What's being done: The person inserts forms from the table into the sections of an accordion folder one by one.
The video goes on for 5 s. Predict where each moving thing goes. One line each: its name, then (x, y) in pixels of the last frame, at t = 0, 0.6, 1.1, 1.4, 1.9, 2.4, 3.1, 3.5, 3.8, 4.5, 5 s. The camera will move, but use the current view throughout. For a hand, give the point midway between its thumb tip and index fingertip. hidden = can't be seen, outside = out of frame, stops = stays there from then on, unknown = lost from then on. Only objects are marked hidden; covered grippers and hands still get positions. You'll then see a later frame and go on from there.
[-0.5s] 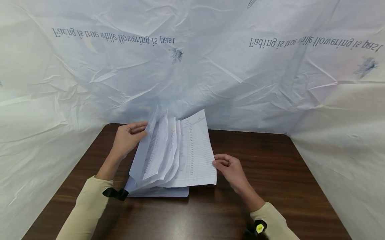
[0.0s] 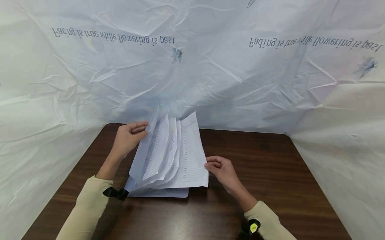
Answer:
white printed paper form: (188, 152) (184, 153) (181, 154) (180, 155) (179, 155) hidden hidden hidden hidden hidden hidden
left hand: (148, 127) (148, 127) (148, 127) (148, 127) (149, 128) (149, 127) (152, 129) (155, 131) (158, 132) (165, 136) (174, 141)
right hand: (205, 165) (194, 163) (187, 164) (184, 165) (180, 168) (186, 165) (189, 172) (188, 176) stops

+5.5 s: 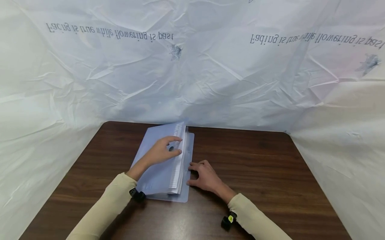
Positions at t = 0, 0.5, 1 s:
left hand: (182, 147) (188, 154) (186, 163)

